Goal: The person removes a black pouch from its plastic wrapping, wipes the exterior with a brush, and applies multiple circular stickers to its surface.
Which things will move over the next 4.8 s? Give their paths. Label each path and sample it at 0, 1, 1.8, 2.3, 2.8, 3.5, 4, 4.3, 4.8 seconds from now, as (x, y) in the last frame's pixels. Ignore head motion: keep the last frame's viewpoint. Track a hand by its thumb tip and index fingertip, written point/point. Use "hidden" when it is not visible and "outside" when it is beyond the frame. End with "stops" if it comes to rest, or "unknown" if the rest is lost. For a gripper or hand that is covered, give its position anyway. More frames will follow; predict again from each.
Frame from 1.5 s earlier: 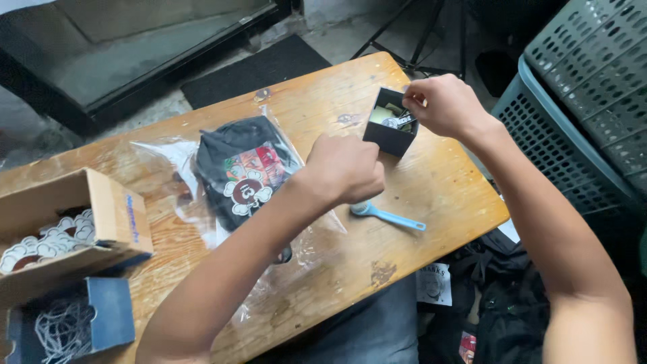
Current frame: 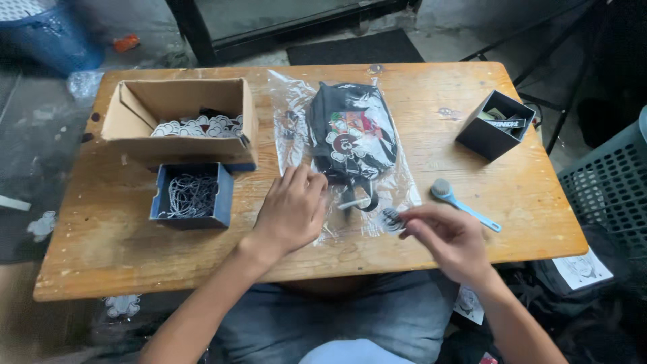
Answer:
clear plastic bag: (342, 157) (343, 156) (337, 138) (334, 131) (337, 130) (336, 137) (340, 159) stops
small round sticker: (391, 219) hidden hidden hidden hidden (349, 144) stops
left hand: (321, 203)/(320, 191) (297, 218)/(307, 193) (339, 183)/(343, 178) (344, 162)/(351, 148) (338, 164)/(346, 152) (333, 176)/(341, 166) (308, 223)/(319, 193) (310, 233)/(313, 206) (275, 230)/(301, 211)
right hand: (402, 225)/(398, 214) (355, 222)/(370, 186) (354, 208)/(347, 174) (371, 165)/(365, 139) (348, 161)/(344, 135) (346, 178)/(355, 147) (365, 224)/(352, 175) (376, 247)/(361, 202) (407, 201)/(407, 192)

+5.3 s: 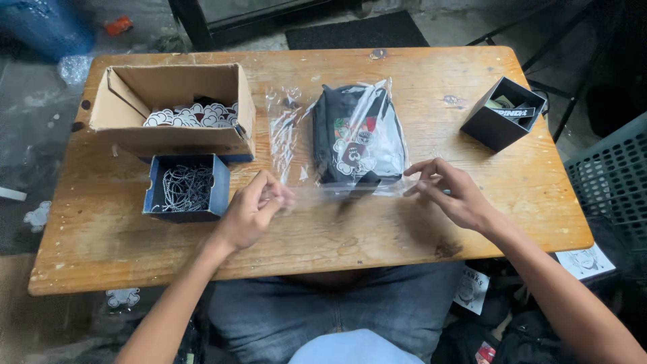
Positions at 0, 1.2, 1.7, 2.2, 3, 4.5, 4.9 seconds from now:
black pouch with colorful patch: (358, 136) (352, 162) (349, 160) (374, 148) hidden hidden hidden
clear plastic bag: (339, 142) (336, 156) (337, 151) (382, 100) outside hidden hidden
left hand: (285, 201)/(280, 197) (274, 203)/(264, 178) (322, 212)/(333, 185) (258, 202)/(233, 174) outside (237, 246)/(239, 236) (350, 143)/(355, 137)
right hand: (417, 184)/(418, 185) (408, 176)/(411, 180) (408, 177)/(432, 148) (431, 144)/(441, 142) outside (302, 180)/(292, 156) (362, 136)/(364, 122)

